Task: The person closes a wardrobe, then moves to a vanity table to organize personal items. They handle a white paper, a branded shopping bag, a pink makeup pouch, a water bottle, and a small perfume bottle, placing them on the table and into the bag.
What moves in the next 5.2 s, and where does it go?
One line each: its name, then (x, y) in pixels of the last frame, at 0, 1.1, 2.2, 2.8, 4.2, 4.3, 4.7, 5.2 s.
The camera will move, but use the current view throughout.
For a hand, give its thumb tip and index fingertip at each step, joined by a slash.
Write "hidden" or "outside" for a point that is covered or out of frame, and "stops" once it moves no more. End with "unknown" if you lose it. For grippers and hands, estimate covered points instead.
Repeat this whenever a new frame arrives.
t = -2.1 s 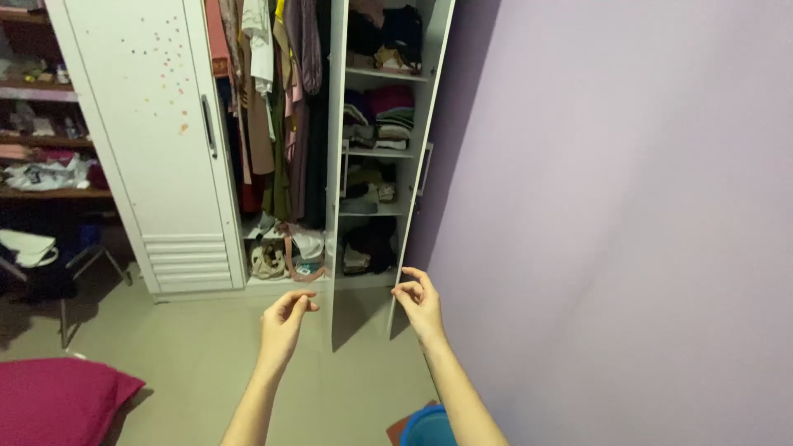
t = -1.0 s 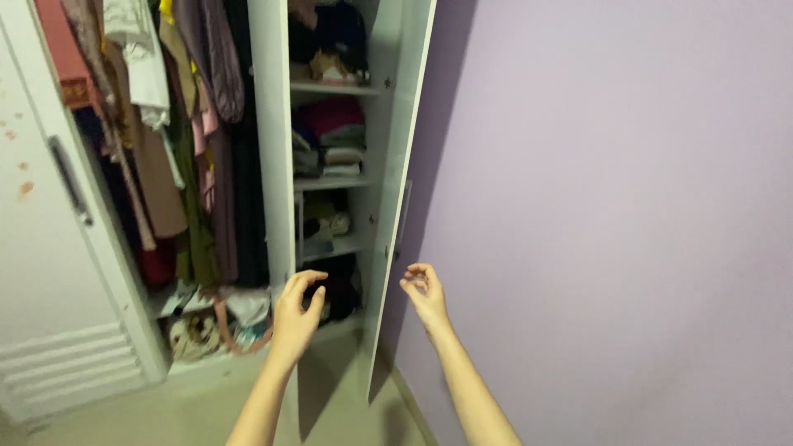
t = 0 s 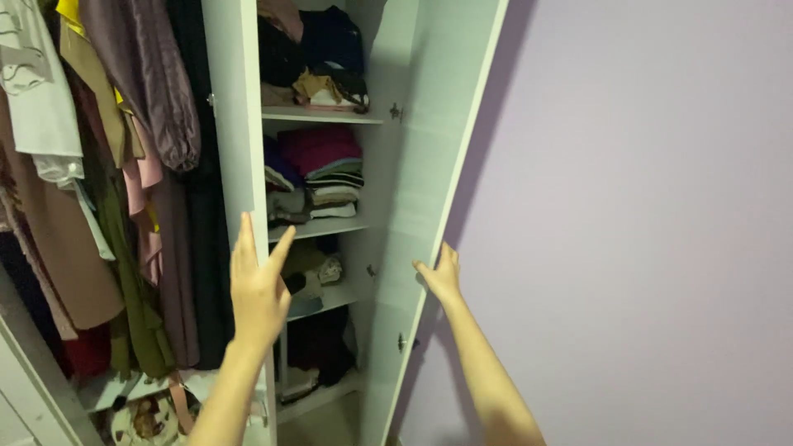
plain white wardrobe door: (434, 192) (364, 184) (325, 160) (332, 133) (326, 158) (324, 159) (343, 163) (343, 163)
mirrored wardrobe door: (245, 204) (227, 173) (241, 146) (246, 134) (237, 131) (234, 143) (218, 152) (218, 152)
left hand: (271, 272)/(292, 228) (246, 286)/(267, 236) (244, 288)/(281, 245) (289, 272)/(237, 253) (343, 259)/(346, 252) (342, 242)/(335, 221) (337, 233)/(323, 206) (324, 226)/(313, 198)
right hand: (415, 263)/(439, 239) (333, 253)/(342, 236) (279, 221)/(273, 207) (237, 202)/(248, 189) (276, 212)/(276, 183) (290, 207)/(289, 179) (319, 198)/(321, 174) (331, 194)/(325, 185)

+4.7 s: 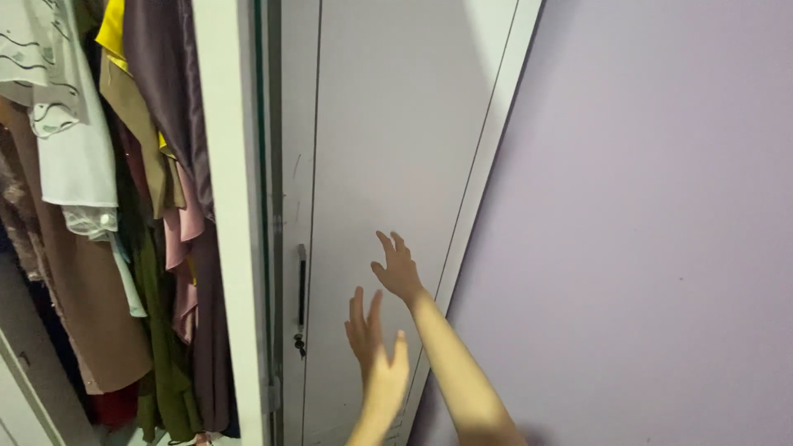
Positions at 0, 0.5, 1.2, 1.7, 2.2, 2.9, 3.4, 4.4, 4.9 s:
mirrored wardrobe door: (245, 223) (245, 223) (243, 278) (220, 307) (176, 354) outside outside outside outside
left hand: (396, 333)/(381, 294) (381, 332)/(370, 289) (254, 407)/(190, 349) (281, 416)/(236, 315) (271, 428)/(232, 332) outside outside outside outside
right hand: (374, 263)/(378, 233) (391, 269)/(384, 255) (269, 322)/(294, 231) (195, 325)/(292, 229) (200, 311)/(277, 241) outside outside outside outside

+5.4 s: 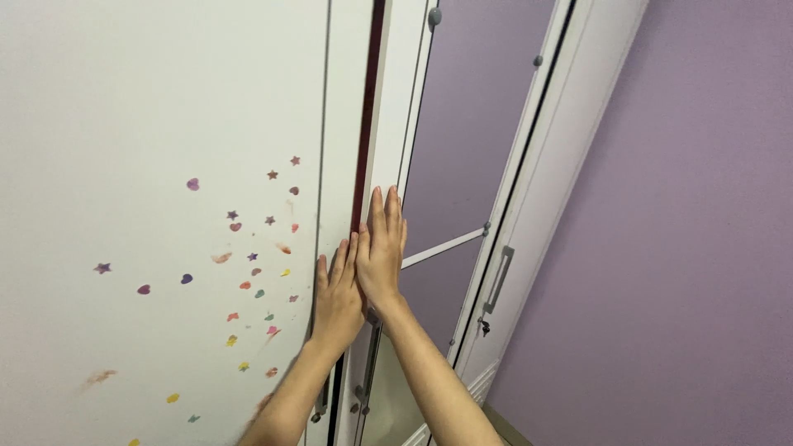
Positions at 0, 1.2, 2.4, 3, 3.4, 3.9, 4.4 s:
mirrored wardrobe door: (452, 217) (447, 216) (429, 256) (429, 256) (429, 256) hidden hidden
left hand: (364, 292)/(365, 253) (345, 303)/(355, 261) (177, 390)/(135, 346) outside outside outside outside
right hand: (363, 226)/(377, 187) (337, 241)/(360, 200) (205, 350)/(193, 300) outside outside outside outside

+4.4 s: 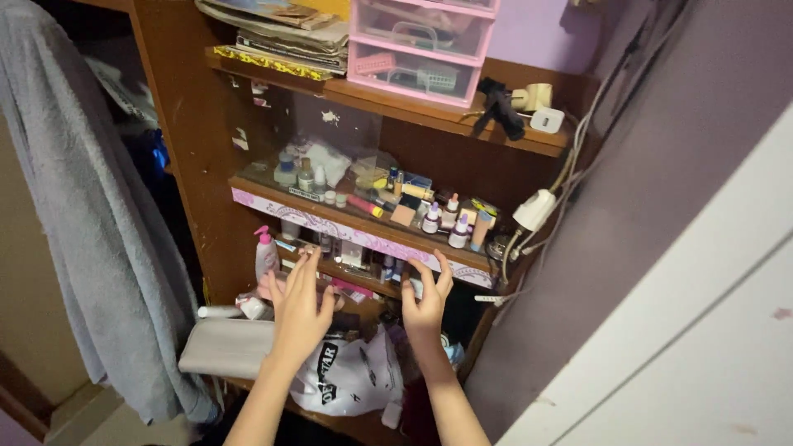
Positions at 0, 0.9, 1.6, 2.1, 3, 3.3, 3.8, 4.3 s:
left hand: (329, 290)/(318, 249) (318, 249)/(313, 212) (329, 247)/(335, 220) (349, 239)/(358, 223) (408, 225)/(407, 202) (411, 229)/(406, 200) (393, 242)/(392, 213) (314, 266)/(317, 245)
right hand: (408, 281)/(409, 260) (379, 258)/(381, 241) (376, 257)/(374, 257) (394, 247)/(392, 246) (430, 230)/(434, 221) (432, 235)/(433, 225) (411, 254)/(405, 254) (359, 291)/(356, 286)

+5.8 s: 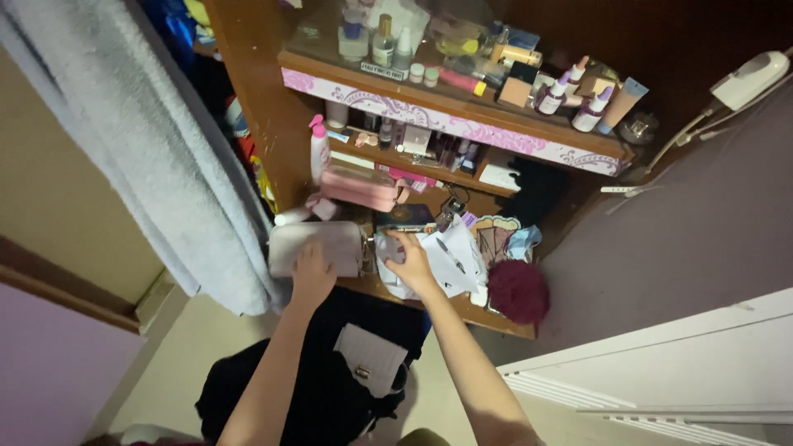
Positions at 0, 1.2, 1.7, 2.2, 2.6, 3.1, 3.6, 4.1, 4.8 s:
left hand: (331, 264)/(323, 244) (342, 338)/(335, 309) (379, 314)/(371, 283) (423, 287)/(420, 249) (439, 281)/(436, 244) (448, 272)/(448, 235) (456, 266)/(454, 232) (442, 262)/(439, 230) (433, 245)/(429, 214)
right hand: (386, 261)/(387, 231) (386, 339)/(386, 302) (429, 336)/(434, 299) (458, 318)/(466, 277) (480, 318)/(481, 274) (492, 318)/(494, 274) (490, 313)/(492, 268) (483, 300)/(486, 262) (481, 278)/(479, 258)

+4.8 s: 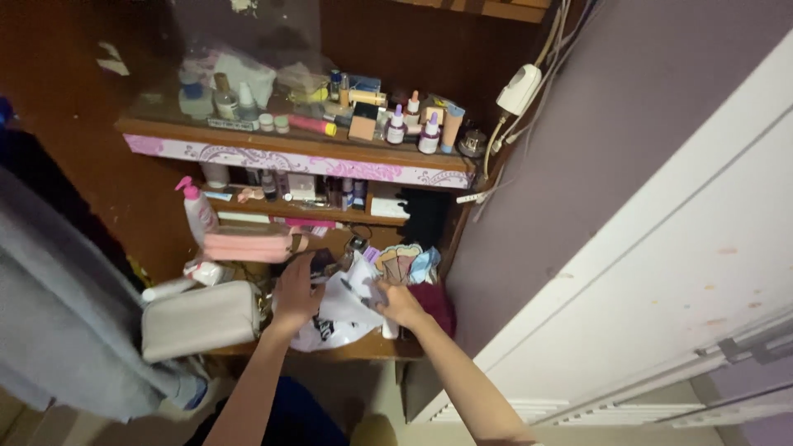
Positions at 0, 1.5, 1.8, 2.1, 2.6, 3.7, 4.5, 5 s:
white sheet of paper: (353, 291) (353, 291) (353, 291) (353, 293) (352, 292) (352, 268) (351, 255) (344, 271)
gray and black pen: (356, 291) (347, 278) (373, 269) (382, 264) (377, 263) (364, 254) (384, 251) (393, 232)
left hand: (321, 283)/(313, 253) (322, 253)/(328, 233) (323, 266)/(332, 256) (327, 278)/(337, 267) (330, 280)/(338, 272) (347, 266)/(352, 250) (336, 249)/(325, 222) (329, 253)/(331, 253)
right hand: (376, 305)/(374, 286) (352, 291)/(354, 284) (368, 275)/(373, 266) (377, 271)/(386, 262) (372, 271)/(376, 266) (349, 260)/(356, 254) (366, 249)/(372, 250) (392, 243)/(397, 230)

